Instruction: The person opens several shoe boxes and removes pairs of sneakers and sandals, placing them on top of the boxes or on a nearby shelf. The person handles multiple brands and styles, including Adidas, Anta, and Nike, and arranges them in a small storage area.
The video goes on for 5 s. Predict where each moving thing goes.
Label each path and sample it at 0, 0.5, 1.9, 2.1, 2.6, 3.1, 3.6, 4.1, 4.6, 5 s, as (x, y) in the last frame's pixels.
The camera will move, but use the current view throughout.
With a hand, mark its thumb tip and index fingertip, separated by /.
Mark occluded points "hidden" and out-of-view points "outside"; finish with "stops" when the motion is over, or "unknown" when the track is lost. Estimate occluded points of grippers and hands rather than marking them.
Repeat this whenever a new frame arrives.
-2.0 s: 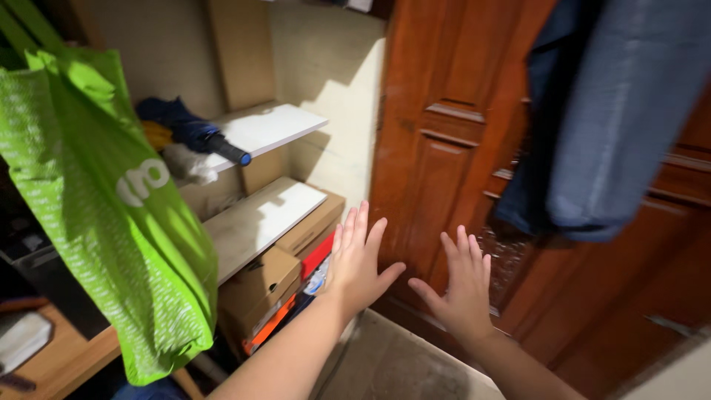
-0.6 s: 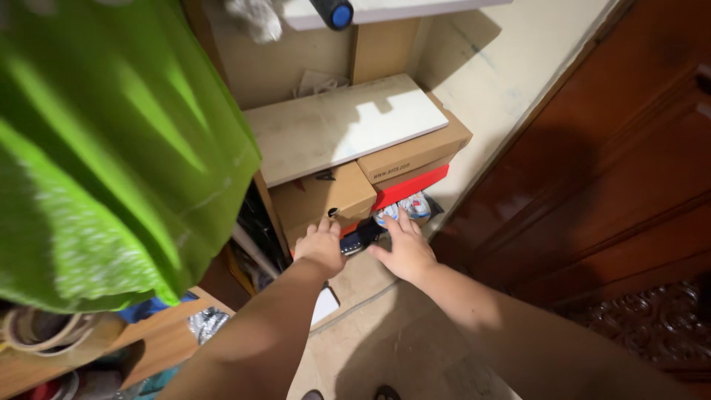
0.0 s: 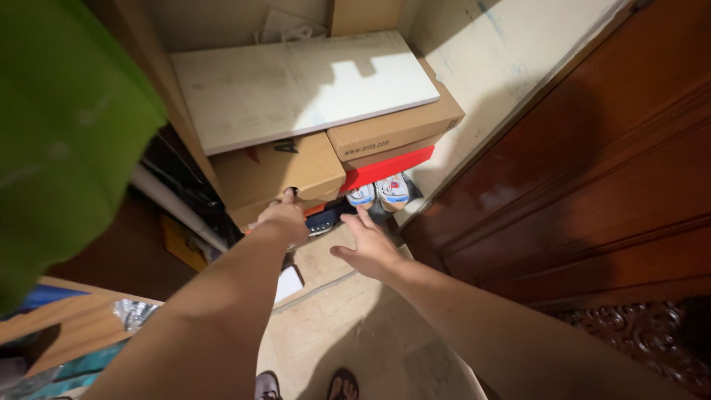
brown ANTA shoe box: (280, 178) (297, 204) (363, 276) (434, 306) outside outside hidden hidden hidden hidden
left hand: (295, 230)/(296, 205) (342, 272)/(328, 265) (302, 284)/(319, 272) (361, 303)/(359, 278) outside/(503, 379) outside outside unknown
right hand: (335, 253)/(346, 217) (363, 219)/(372, 231) (460, 312)/(426, 290) (517, 356)/(486, 329) outside outside unknown

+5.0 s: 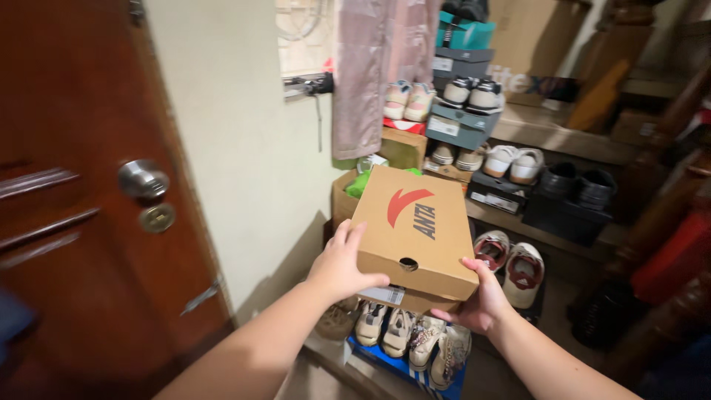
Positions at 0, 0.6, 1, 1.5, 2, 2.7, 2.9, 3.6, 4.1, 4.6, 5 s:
brown ANTA shoe box: (413, 231) (471, 213) (506, 214) (517, 218) (518, 220) (500, 225) (499, 227) (496, 218) (495, 214) (495, 214) (498, 220)
left hand: (383, 280)/(360, 223) (435, 247)/(435, 206) (473, 244)/(471, 208) (492, 238)/(488, 211) (493, 231)/(485, 207) (470, 210)/(455, 206) (471, 212)/(454, 209) (470, 210)/(455, 215) (474, 211)/(458, 209) stops
right hand: (467, 258)/(442, 264) (516, 236)/(501, 247) (550, 231)/(537, 243) (580, 235)/(546, 253) (563, 241)/(537, 255) (550, 256)/(542, 268) (552, 258)/(546, 270) (534, 253)/(540, 232) (497, 248)/(504, 235) (500, 240)/(513, 236) (525, 214)/(536, 215)

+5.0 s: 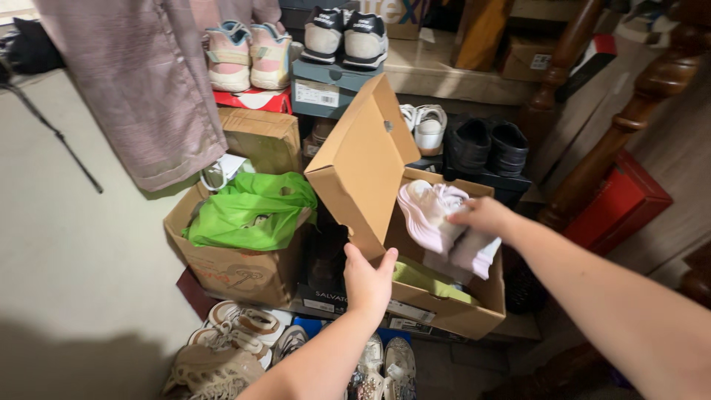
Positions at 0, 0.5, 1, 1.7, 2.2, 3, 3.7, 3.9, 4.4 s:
brown ANTA shoe box: (428, 261) (439, 256) (456, 241) (443, 263) (441, 272) (445, 255) (450, 206) (442, 175) (448, 103)
pair of pale lilac sneakers: (448, 224) (531, 181) (649, 200) (481, 208) (456, 220) (475, 193) (490, 116) (471, 78) (466, 12)
left hand: (394, 250)/(363, 248) (410, 262)/(379, 244) (416, 285)/(419, 240) (396, 264)/(371, 270) (392, 259)/(372, 294) (389, 247)/(377, 266) (384, 179)/(388, 202) (379, 147)/(382, 174) (402, 73)/(384, 118)
right hand: (450, 220)/(460, 211) (554, 153)/(546, 165) (669, 172)/(662, 180) (477, 223)/(489, 206) (440, 235)/(456, 227) (464, 213)/(458, 174) (481, 128)/(487, 66) (469, 88)/(480, 30) (468, 62)/outside

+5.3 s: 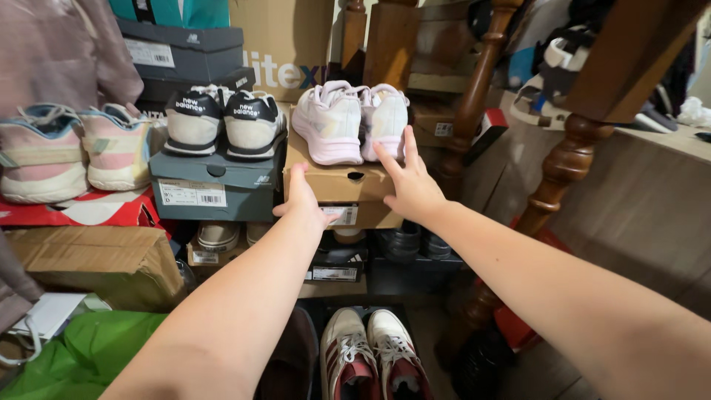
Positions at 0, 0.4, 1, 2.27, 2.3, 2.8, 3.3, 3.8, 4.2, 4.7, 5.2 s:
left hand: (305, 163)/(286, 206) (300, 155)/(283, 197) (298, 153)/(311, 184) (329, 334)/(299, 264) (328, 344)/(299, 271) outside unknown
right hand: (391, 202)/(373, 144) (380, 191)/(364, 144) (369, 194)/(360, 144) (367, 331)/(386, 257) (367, 340)/(387, 264) outside outside unknown

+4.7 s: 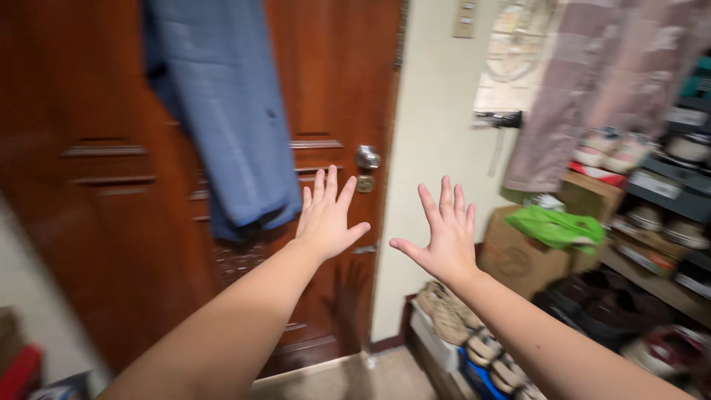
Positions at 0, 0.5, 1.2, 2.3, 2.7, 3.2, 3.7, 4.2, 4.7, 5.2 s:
left hand: (366, 228)/(351, 177) (237, 256)/(208, 204) (47, 357)/outside outside outside outside outside outside outside outside
right hand: (392, 245)/(423, 185) (258, 262)/(279, 191) (77, 338)/(80, 259) outside outside outside outside outside outside outside

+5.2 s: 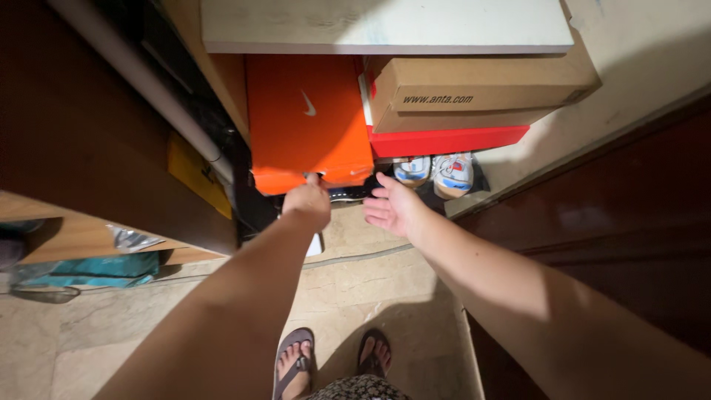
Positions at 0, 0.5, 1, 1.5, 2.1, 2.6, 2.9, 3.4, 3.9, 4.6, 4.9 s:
orange Nike shoe box: (309, 124) (307, 150) (264, 272) hidden hidden hidden hidden hidden hidden hidden hidden
left hand: (320, 198)/(313, 186) (351, 247)/(335, 232) (344, 275)/(329, 256) (392, 361)/(379, 284) outside unknown
right hand: (378, 173)/(372, 192) (392, 170)/(392, 196) (375, 186)/(362, 184) (444, 271)/(412, 257) outside unknown

